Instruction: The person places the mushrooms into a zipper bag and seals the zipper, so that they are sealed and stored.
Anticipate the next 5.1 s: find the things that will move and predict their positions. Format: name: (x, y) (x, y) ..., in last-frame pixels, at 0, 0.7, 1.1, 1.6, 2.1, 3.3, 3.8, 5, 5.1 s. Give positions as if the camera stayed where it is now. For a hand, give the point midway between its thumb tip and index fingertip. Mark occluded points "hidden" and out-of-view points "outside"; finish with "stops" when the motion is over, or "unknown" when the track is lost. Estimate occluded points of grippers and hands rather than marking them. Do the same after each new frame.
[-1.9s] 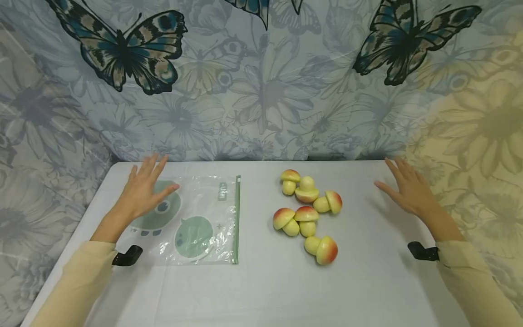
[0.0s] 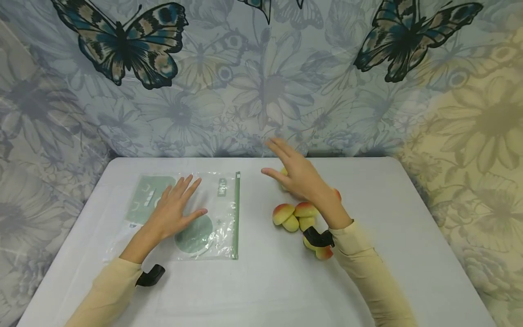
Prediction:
left hand: (209, 195) (219, 209) (225, 212) (228, 215) (231, 216) (210, 215) (201, 214) (231, 232) (233, 232)
right hand: (271, 156) (231, 191) (235, 191) (247, 191) (243, 193) unknown

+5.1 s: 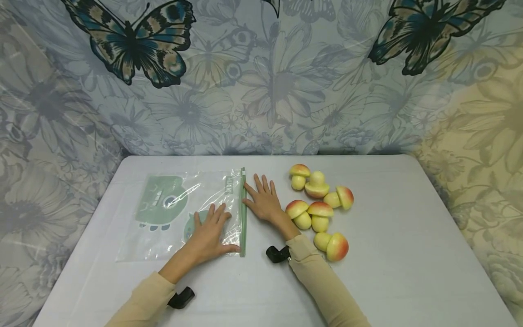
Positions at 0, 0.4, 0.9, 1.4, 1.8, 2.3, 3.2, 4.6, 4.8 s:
clear zipper bag with green print: (190, 213) (189, 214) (185, 213) (186, 213) (188, 207) (188, 207) (187, 207) (187, 202) (187, 203)
left hand: (242, 232) (241, 229) (223, 227) (226, 226) (234, 231) (239, 235) (234, 222) (226, 219) (227, 220)

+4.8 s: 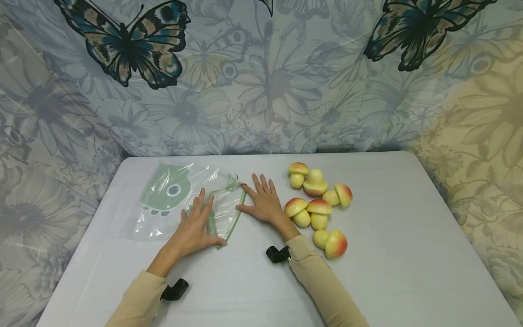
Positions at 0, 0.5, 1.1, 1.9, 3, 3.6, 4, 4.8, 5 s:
right hand: (247, 195) (247, 197) (247, 196) (244, 196) (250, 190) (275, 188) (294, 195) (305, 210) (305, 212)

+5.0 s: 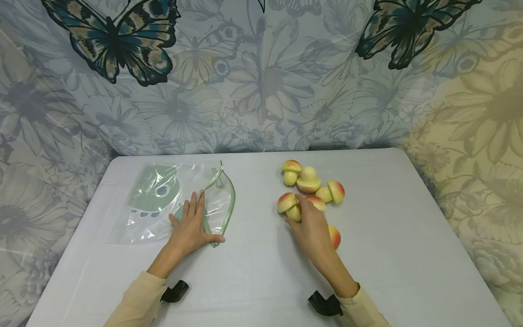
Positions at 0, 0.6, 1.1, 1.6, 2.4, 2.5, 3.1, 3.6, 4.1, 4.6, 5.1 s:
yellow toy mushroom with red cap: (290, 206) (286, 204) (284, 201) (281, 202) (271, 196) (267, 196) (253, 190) (236, 189) (226, 190) (222, 187) (218, 188)
right hand: (298, 209) (298, 206) (295, 203) (291, 204) (283, 199) (279, 197) (266, 191) (249, 189) (238, 190) stops

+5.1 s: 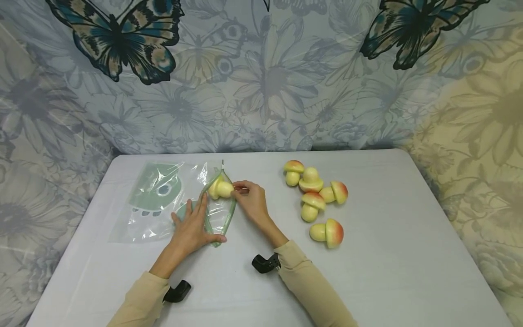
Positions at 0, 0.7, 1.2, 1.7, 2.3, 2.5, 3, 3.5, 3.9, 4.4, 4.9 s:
yellow toy mushroom with red cap: (221, 188) (217, 189) (216, 189) (215, 186) stops
right hand: (239, 189) (236, 191) (234, 190) (232, 187) (229, 188) (227, 189) (228, 187) (225, 189) (226, 191) (245, 187) (293, 190)

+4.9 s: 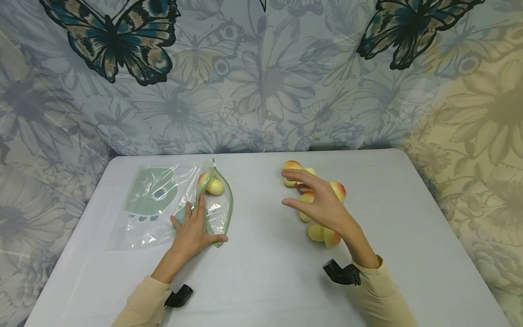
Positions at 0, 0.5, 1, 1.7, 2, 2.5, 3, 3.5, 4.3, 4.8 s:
yellow toy mushroom with red cap: (324, 233) (324, 233) (324, 233) (325, 232) (325, 233) (321, 226) (315, 216) (301, 213) (264, 197) (243, 192)
right hand: (290, 190) (325, 214) (335, 235) (336, 235) (334, 236) (332, 227) (328, 217) (313, 213) (274, 197) (251, 192)

